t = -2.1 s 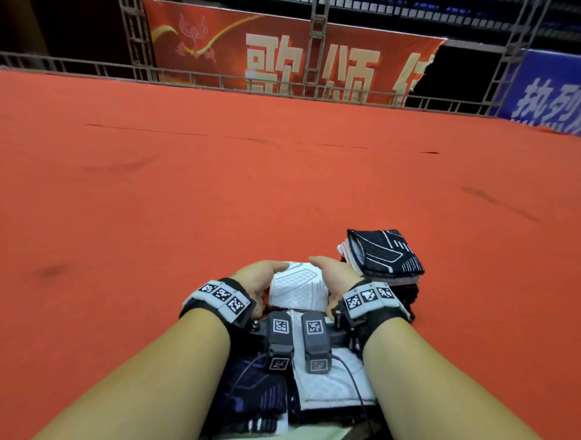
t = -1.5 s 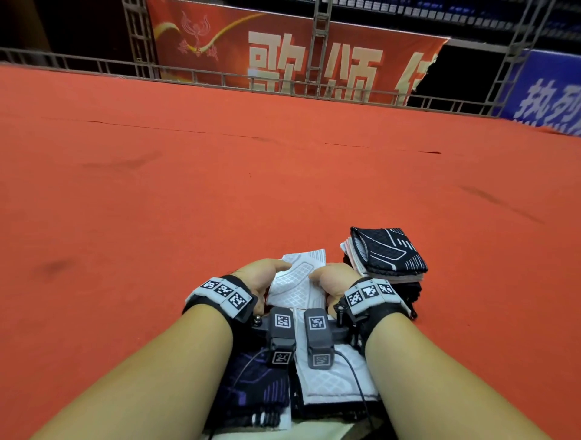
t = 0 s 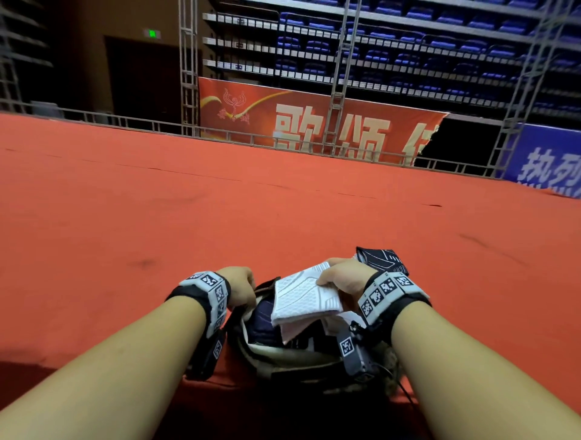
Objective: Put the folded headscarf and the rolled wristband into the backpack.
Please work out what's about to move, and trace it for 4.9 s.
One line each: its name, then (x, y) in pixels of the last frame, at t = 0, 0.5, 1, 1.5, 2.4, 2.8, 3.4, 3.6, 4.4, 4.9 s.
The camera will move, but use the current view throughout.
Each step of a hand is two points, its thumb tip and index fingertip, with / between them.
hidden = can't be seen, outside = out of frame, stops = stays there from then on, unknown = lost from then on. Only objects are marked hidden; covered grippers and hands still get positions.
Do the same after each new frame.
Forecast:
white folded headscarf: (305, 295) (301, 281) (282, 309) (273, 319) (266, 312) (275, 326) (290, 320) stops
left hand: (250, 308)/(250, 299) (251, 277)/(248, 283) (252, 280)/(248, 289) (239, 320)/(231, 334) (236, 298)/(230, 303) (277, 270)/(279, 260) (318, 231)/(314, 239) (313, 239)/(309, 254) (309, 259)/(303, 275) (310, 259)/(303, 273)
right hand: (319, 286)/(317, 282) (316, 273)/(314, 268) (300, 294)/(297, 284) (271, 327)/(262, 315) (270, 335)/(259, 321) (283, 333)/(266, 307) (329, 220)/(325, 233) (327, 230)/(323, 247) (320, 267)/(323, 273) (320, 273)/(321, 274)

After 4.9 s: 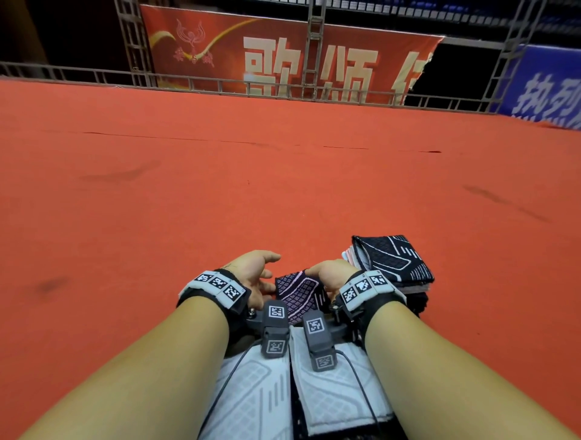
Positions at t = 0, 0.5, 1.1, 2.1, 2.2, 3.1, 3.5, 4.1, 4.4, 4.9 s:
purple lattice-patterned folded headscarf: (300, 294) (300, 269) (347, 279) (364, 388) (362, 396) (350, 378) stops
olive camouflage backpack: (300, 404) (300, 404) (300, 404) (300, 404) (300, 404) (290, 382) (297, 369) (296, 345) (291, 358) (286, 363)
left hand: (287, 262)/(279, 279) (292, 249)/(287, 257) (325, 237)/(306, 231) (346, 410)/(329, 355) (344, 413)/(329, 355) (181, 333)/(165, 336) (166, 294)/(159, 308) (166, 270)/(152, 286) (204, 315)/(224, 263) (246, 300)/(226, 289)
right hand: (303, 276)/(304, 277) (299, 249)/(303, 244) (349, 225)/(353, 220) (377, 334)/(342, 306) (372, 346)/(334, 325) (409, 322)/(404, 326) (433, 297)/(424, 305) (444, 268)/(436, 278) (408, 312)/(393, 292) (365, 320)/(354, 307)

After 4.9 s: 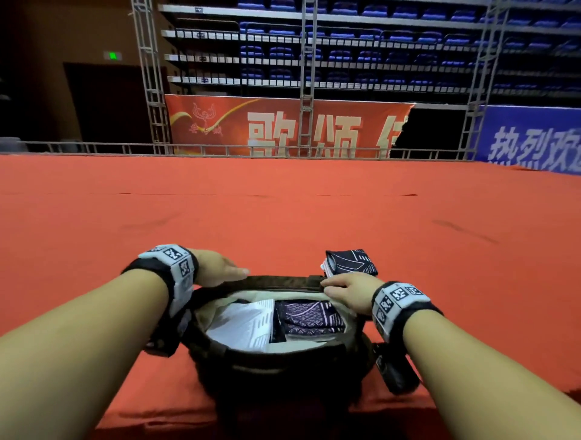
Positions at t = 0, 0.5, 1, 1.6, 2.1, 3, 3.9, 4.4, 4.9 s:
black folded headscarf with white lines: (350, 262) (350, 262) (347, 262) (348, 255) (346, 220) (249, 308) (241, 314) (254, 337) (257, 331)
left hand: (252, 270)/(240, 273) (344, 224)/(335, 236) (340, 266)/(336, 270) (336, 269)/(333, 267) (330, 217)/(329, 221) (218, 305)/(218, 302) (230, 302)/(244, 290) (237, 355)/(252, 314) (261, 295)/(261, 292)
right hand: (325, 289)/(321, 287) (374, 248)/(377, 261) (351, 268)/(360, 272) (357, 253)/(360, 250) (355, 224)/(354, 211) (267, 309)/(269, 301) (251, 313)/(254, 297) (254, 327)/(258, 316) (275, 296)/(271, 285)

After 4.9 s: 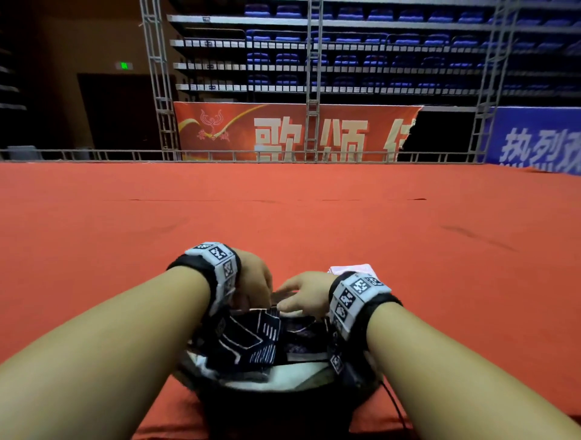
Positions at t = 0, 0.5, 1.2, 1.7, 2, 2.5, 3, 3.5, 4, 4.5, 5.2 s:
pink folded headscarf: (354, 271) (354, 271) (353, 282) (361, 259) (367, 234) (322, 255) (313, 303) (315, 305) (310, 313) (309, 321) (299, 316)
olive camouflage backpack: (277, 377) (277, 377) (277, 377) (277, 377) (277, 377) (277, 377) (277, 377) (277, 377) (277, 377) (295, 367) (289, 360)
left hand: (264, 307)/(265, 303) (346, 248)/(340, 251) (350, 267)/(332, 276) (353, 253)/(346, 259) (360, 228)/(351, 239) (311, 253)/(307, 252) (294, 300)/(294, 299) (297, 299)/(291, 286) (275, 290)/(287, 294) (273, 282)/(273, 284) (274, 314)/(273, 268)
right hand: (278, 307)/(274, 295) (375, 260)/(377, 265) (360, 274)/(373, 273) (368, 250)/(372, 246) (377, 230)/(378, 229) (332, 253)/(335, 256) (319, 299)/(321, 294) (324, 296)/(323, 287) (328, 298)/(333, 269) (322, 307)/(312, 290) (289, 317)/(297, 307)

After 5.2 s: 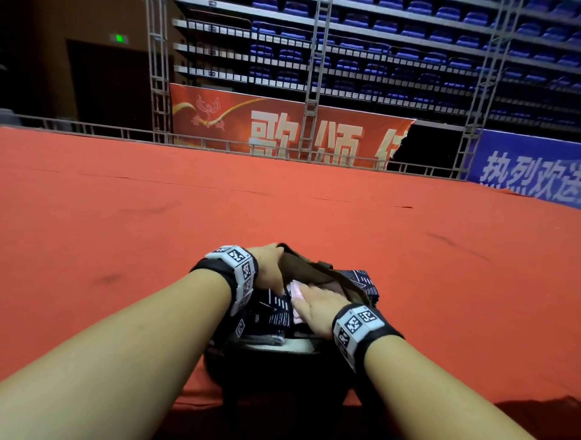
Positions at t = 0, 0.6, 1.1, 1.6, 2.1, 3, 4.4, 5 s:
pink folded headscarf: (300, 299) (331, 305) stops
dark folded headscarf with lilac lines: (360, 281) (360, 281) (360, 281) (360, 281) (354, 280) (353, 280) (378, 232) (288, 235)
left hand: (282, 292)/(282, 251) (278, 312)/(270, 280) (296, 292)/(284, 274) (366, 225)/(351, 234) (355, 259)/(353, 270) (357, 277)/(355, 285) (367, 234)/(364, 238) (266, 231)/(254, 237)
right hand: (295, 297)/(300, 290) (293, 310)/(298, 291) (303, 293)/(302, 298) (380, 235)/(381, 244) (363, 274)/(369, 287) (358, 290)/(366, 287) (386, 235)/(384, 224) (299, 238)/(295, 220)

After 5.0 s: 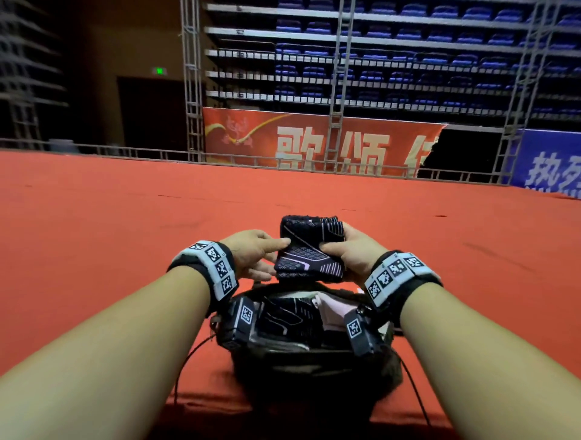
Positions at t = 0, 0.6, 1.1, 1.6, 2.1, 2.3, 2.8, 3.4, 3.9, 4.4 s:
dark folded headscarf with lilac lines: (310, 248) (295, 289) (277, 306) (267, 308) (268, 307) (279, 299) stops
pale pink folded headscarf: (388, 299) (388, 299) (388, 299) (388, 299) (388, 299) (388, 299) (388, 299) (388, 299) (381, 296) (378, 292)
olive camouflage backpack: (309, 354) (309, 354) (309, 351) (309, 347) (306, 350) (307, 339) stops
left hand: (289, 244)/(278, 250) (247, 304)/(260, 290) (242, 293)/(263, 266) (243, 292)/(267, 263) (255, 287)/(265, 262) (268, 274)/(274, 261) (370, 237)/(373, 235) (383, 273)/(371, 279) (373, 287)/(371, 292) (369, 290)/(368, 301)
right hand: (321, 251)/(317, 233) (306, 289)/(299, 275) (284, 299)/(301, 270) (263, 314)/(264, 296) (259, 319)/(262, 299) (264, 311)/(266, 293) (384, 243)/(385, 248) (401, 285)/(406, 295) (390, 298)/(396, 307) (381, 286)/(384, 296)

